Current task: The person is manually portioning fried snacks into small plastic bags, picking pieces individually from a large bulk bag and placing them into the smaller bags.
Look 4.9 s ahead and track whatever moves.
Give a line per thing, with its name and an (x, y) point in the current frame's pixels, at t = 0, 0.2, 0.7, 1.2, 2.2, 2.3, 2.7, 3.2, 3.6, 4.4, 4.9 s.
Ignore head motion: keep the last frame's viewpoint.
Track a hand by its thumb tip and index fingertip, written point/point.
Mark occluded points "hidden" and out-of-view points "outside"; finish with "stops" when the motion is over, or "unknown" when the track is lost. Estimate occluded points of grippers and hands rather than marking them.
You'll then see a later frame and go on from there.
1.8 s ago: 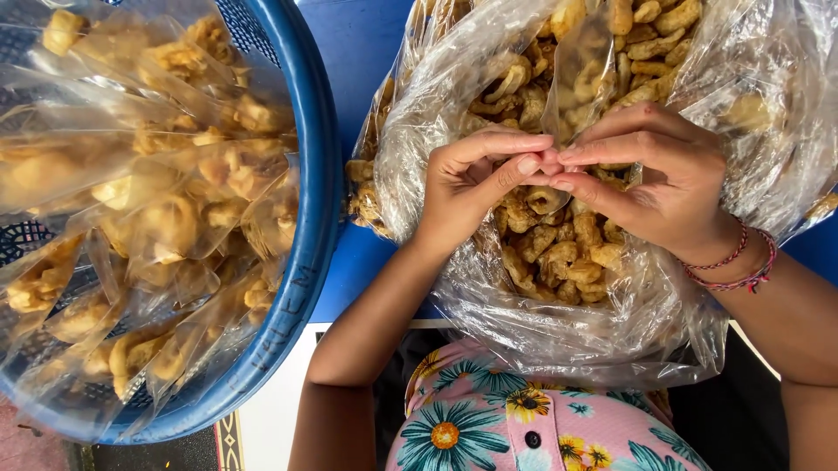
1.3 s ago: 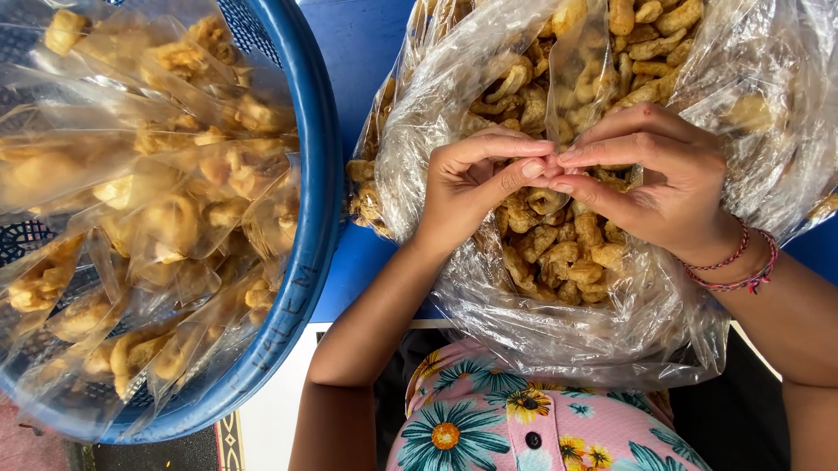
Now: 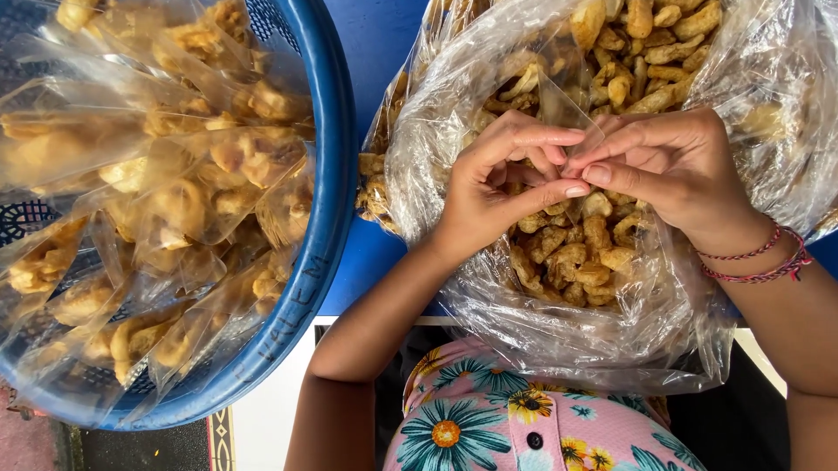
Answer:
small clear plastic bag: (566, 115) (567, 114) (571, 82) (580, 169) (554, 176) (557, 193) (554, 182) (589, 114) (583, 147) (585, 135) (586, 136)
left hand: (579, 193)/(568, 140) (580, 193)/(570, 139) (552, 151)/(543, 88) (485, 134)/(491, 109) (506, 149)/(516, 138) (511, 156)/(512, 170) (478, 138)/(492, 172) (482, 134)/(486, 116) (550, 182)/(557, 172) (559, 209)/(574, 184) (559, 214)/(573, 183)
right hand: (584, 179)/(578, 164) (585, 178)/(579, 162) (572, 181)/(558, 148) (593, 167)/(639, 72) (615, 135)/(611, 166) (601, 149)/(605, 182) (613, 139)/(611, 166) (709, 73)/(747, 66) (580, 204)/(613, 181) (570, 213)/(594, 188) (569, 214)/(594, 189)

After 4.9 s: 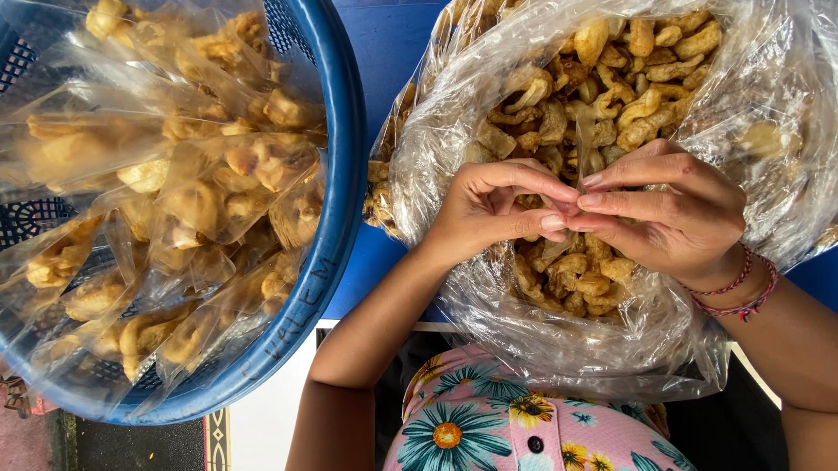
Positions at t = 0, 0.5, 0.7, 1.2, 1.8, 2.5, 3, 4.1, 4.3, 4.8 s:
small clear plastic bag: (585, 150) (585, 150) (584, 149) (582, 149) (581, 149) (575, 149) (573, 149) (563, 147) stops

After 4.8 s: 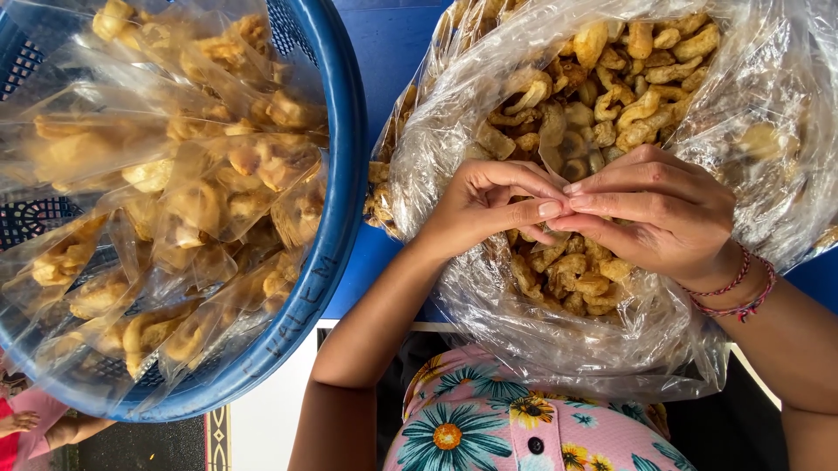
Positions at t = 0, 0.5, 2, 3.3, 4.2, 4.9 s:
left hand: (551, 211)/(566, 201) (552, 210)/(566, 200) (552, 216)/(567, 204) (552, 220)/(567, 206) (554, 227)/(561, 215) (549, 234)/(559, 222)

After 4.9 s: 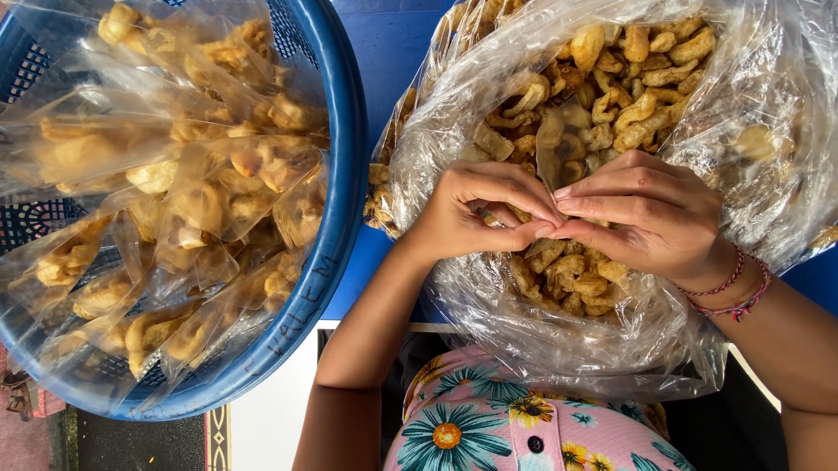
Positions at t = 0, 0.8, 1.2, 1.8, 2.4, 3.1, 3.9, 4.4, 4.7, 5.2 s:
small clear plastic bag: (560, 147) (550, 160) (556, 156) (553, 163) (544, 187) (550, 199) (536, 153) (572, 135) (542, 127) (574, 132)
left hand: (546, 233)/(556, 221) (546, 239)/(549, 222) (552, 245)/(548, 222) (540, 230)/(548, 215) (538, 220)/(547, 208) (532, 213)/(535, 206) (564, 194)/(565, 189) (602, 208)/(564, 178) (541, 179)/(534, 191) (585, 195)/(580, 201)
right hand: (554, 232)/(573, 204) (552, 226)/(572, 197) (551, 232)/(575, 201) (554, 232)/(573, 210) (548, 227)/(562, 207) (558, 257)/(552, 256) (581, 186)/(587, 189) (574, 177)/(584, 175) (597, 169)/(591, 163) (597, 154)/(595, 130)

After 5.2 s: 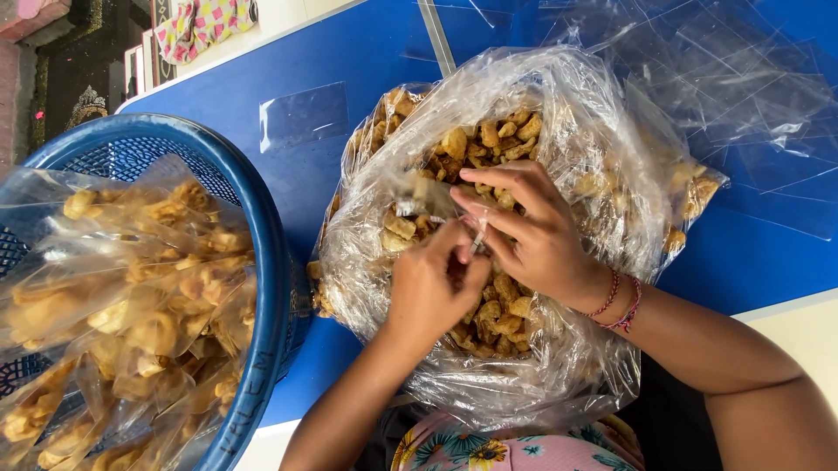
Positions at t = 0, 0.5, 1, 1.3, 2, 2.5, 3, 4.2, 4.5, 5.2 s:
small clear plastic bag: (448, 209) (464, 224) (450, 224) (451, 233) (445, 239) (446, 239) (459, 242) (450, 205) (446, 204) (414, 175)
long fried snack stick: hidden hidden hidden hidden (543, 237) (546, 269) (441, 245) (420, 219) (422, 220) (393, 201)
left hand: (473, 252)/(471, 258) (510, 279)/(489, 237) (452, 247)/(419, 196) (447, 247)/(409, 200) (454, 257)/(405, 201) (455, 259)/(408, 202) (462, 264)/(425, 210) (414, 230)/(390, 191) (409, 225)/(395, 197) (368, 207)/(345, 181)
right hand: (468, 222)/(458, 206) (458, 251)/(462, 216) (480, 206)/(488, 200) (518, 211)/(501, 191) (568, 236)/(626, 249) (565, 271)/(620, 273) (469, 258)/(476, 239) (486, 216)/(476, 205) (480, 211)/(474, 200) (469, 270)/(451, 251)

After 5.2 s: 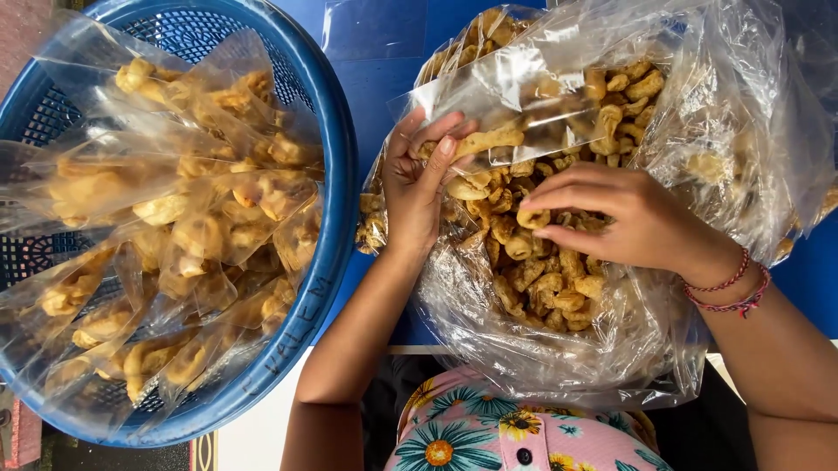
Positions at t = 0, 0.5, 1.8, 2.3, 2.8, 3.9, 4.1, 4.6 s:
small clear plastic bag: (511, 115) (540, 140) (538, 182) (512, 139) (524, 135) (536, 152) (526, 173) (550, 187)
long fried snack stick: (478, 141) (506, 167) (525, 197) (491, 165) (499, 167) (511, 180) (502, 190) (511, 206)
curled fried snack piece: (533, 217) (622, 143) hidden (456, 141) (461, 146) (473, 164) (482, 168) (507, 184)
ring-shaped fried snack piece: hidden hidden hidden hidden hidden (604, 150) (550, 190) (549, 194)
left hand: (450, 143)/(428, 108) (479, 162)/(463, 123) (510, 194)/(491, 149) (460, 156)/(449, 130) (466, 158)/(451, 134) (486, 174)/(479, 137) (496, 178)/(489, 145) (522, 219)/(507, 156)
right hand: (547, 236)/(533, 212) (627, 164)/(648, 144) (586, 200)/(565, 180) (584, 186)/(574, 162) (579, 188)/(588, 178) (611, 170)/(627, 151) (581, 206)/(567, 187) (565, 216)/(575, 188)

